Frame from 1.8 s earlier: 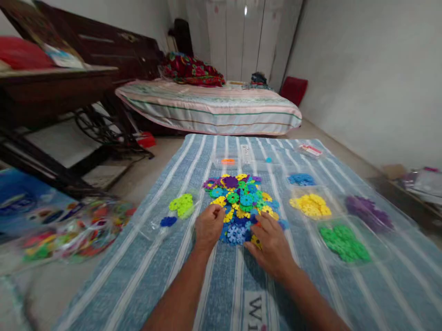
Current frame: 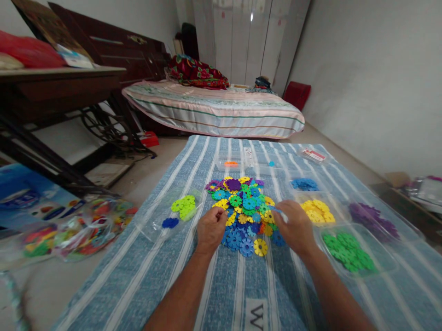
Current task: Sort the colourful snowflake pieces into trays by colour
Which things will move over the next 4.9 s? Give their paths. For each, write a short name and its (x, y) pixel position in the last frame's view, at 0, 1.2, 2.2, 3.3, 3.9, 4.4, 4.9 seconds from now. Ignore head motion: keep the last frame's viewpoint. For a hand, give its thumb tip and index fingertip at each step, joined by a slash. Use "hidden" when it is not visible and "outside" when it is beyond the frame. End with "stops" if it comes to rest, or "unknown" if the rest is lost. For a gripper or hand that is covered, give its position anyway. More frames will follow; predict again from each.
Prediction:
left hand: (224, 213)/(225, 217) (225, 213)/(225, 217) (225, 212)/(224, 215) (226, 212)/(225, 215) (238, 222)/(238, 222) (229, 230)/(230, 233) (166, 213)/(167, 214)
right hand: (276, 211)/(274, 211) (299, 197)/(302, 194) (279, 241)/(279, 239) (282, 235)/(282, 237) (278, 239)/(272, 238) (264, 237)/(260, 234) (261, 246)/(260, 234)

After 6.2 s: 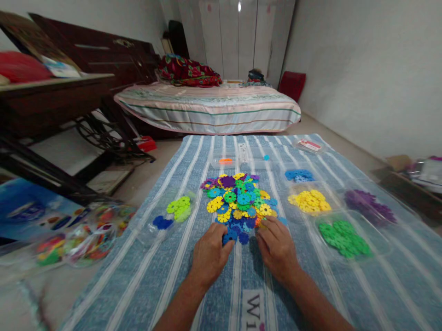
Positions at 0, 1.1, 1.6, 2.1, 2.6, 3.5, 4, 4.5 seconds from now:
blue snowflake piece: hidden hidden (243, 237) (256, 235) (277, 215) hidden hidden hidden
dark blue snowflake piece: hidden hidden hidden hidden (236, 231) (184, 215) hidden hidden
left hand: (230, 241)/(228, 238) (232, 242)/(232, 245) (231, 245)/(233, 237) (226, 238)/(228, 237) (237, 235)/(233, 232) (182, 216)/(183, 218) (165, 213)/(163, 212) (251, 232)/(247, 225)
right hand: (262, 236)/(255, 232) (271, 204)/(268, 205) (242, 240)/(237, 233) (248, 235)/(248, 239) (269, 209)/(268, 209) (273, 211)/(272, 213) stops

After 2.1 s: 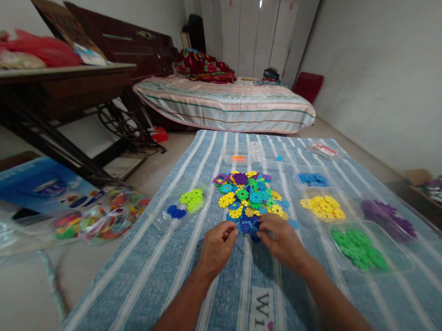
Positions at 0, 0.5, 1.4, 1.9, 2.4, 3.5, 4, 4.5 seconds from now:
blue snowflake piece: (268, 233) (290, 215) hidden hidden hidden hidden hidden hidden
dark blue snowflake piece: hidden (246, 227) (199, 205) hidden hidden hidden hidden hidden
left hand: (238, 232)/(238, 232) (247, 231)/(243, 228) (198, 206)/(198, 208) (181, 201)/(178, 201) (262, 229)/(257, 222) unknown
right hand: (260, 231)/(259, 236) (282, 209)/(280, 208) (285, 211)/(283, 213) stops

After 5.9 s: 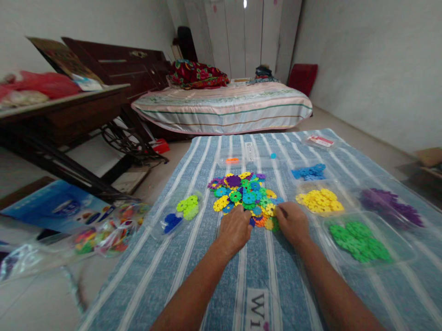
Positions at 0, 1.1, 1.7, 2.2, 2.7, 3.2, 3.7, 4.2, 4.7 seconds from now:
light blue snowflake piece: (245, 229) (245, 229) (245, 229) hidden hidden hidden (309, 179) hidden hidden
left hand: (250, 226)/(251, 220) (162, 216)/(161, 219) (242, 222)/(240, 219) (250, 223)/(249, 220) (254, 226)/(253, 227) (270, 212)/(272, 214) (311, 185)/(314, 183) (270, 221)/(266, 222) (265, 227)/(264, 229)

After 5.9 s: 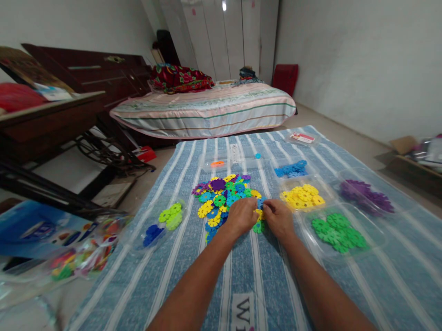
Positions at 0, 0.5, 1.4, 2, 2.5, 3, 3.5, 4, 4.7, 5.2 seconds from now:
yellow snowflake piece: (259, 213) (278, 195) hidden hidden hidden hidden hidden hidden hidden hidden
yellow snowflake piece: hidden hidden hidden hidden (205, 210) (206, 210) (207, 211) (224, 207) hidden hidden
left hand: (254, 213)/(256, 212) (270, 194)/(273, 191) (263, 215)/(262, 213) (256, 205)/(256, 206) (247, 200)/(249, 202) (204, 216)/(204, 209) (207, 216)/(202, 206) (221, 205)/(224, 204) (212, 207)/(214, 204) (208, 213)/(206, 207)

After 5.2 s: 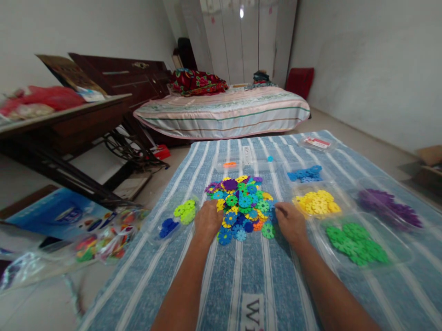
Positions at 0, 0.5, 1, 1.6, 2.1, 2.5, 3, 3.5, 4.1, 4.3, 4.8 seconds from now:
yellow snowflake piece: (220, 205) (243, 206) hidden hidden hidden hidden hidden hidden hidden hidden hidden
green snowflake piece: (268, 231) (268, 231) (268, 231) (268, 231) (268, 231) (269, 228) (268, 235) (336, 241) hidden hidden hidden
left hand: (220, 210)/(218, 204) (247, 209)/(242, 204) (282, 205)/(281, 202) (223, 214)/(224, 215) (222, 215)/(223, 218) stops
right hand: (279, 210)/(274, 207) (278, 210)/(274, 207) (278, 210)/(274, 210) (278, 211)/(274, 208) (275, 213)/(274, 210) (267, 232)/(269, 226) (270, 230)/(271, 236) (318, 239)/(320, 234) (242, 207)/(243, 200) (241, 210)/(243, 202) (248, 214)/(243, 210)

